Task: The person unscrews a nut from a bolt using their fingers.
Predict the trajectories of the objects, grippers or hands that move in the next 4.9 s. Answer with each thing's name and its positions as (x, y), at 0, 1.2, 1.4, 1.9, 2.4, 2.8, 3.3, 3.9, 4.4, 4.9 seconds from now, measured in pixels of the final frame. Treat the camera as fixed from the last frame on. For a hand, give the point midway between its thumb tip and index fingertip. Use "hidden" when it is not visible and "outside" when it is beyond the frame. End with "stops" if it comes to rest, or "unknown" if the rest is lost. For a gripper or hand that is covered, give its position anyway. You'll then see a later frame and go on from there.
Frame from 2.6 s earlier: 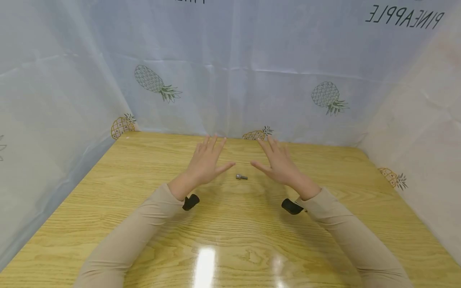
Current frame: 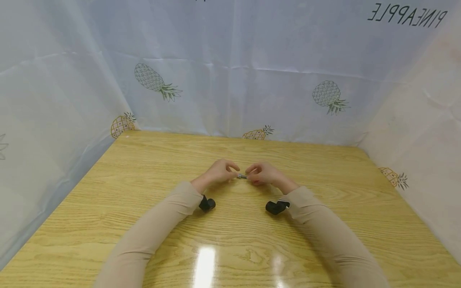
silver metal bolt: (242, 177) (242, 179) (242, 176) (242, 167) (242, 161) stops
small silver nut: (241, 176) (240, 179) (241, 175) (240, 167) (240, 161) stops
left hand: (239, 174) (238, 180) (238, 177) (238, 167) (238, 161) stops
right hand: (247, 177) (246, 181) (246, 178) (247, 170) (247, 163) (248, 160) (248, 159) (242, 159) stops

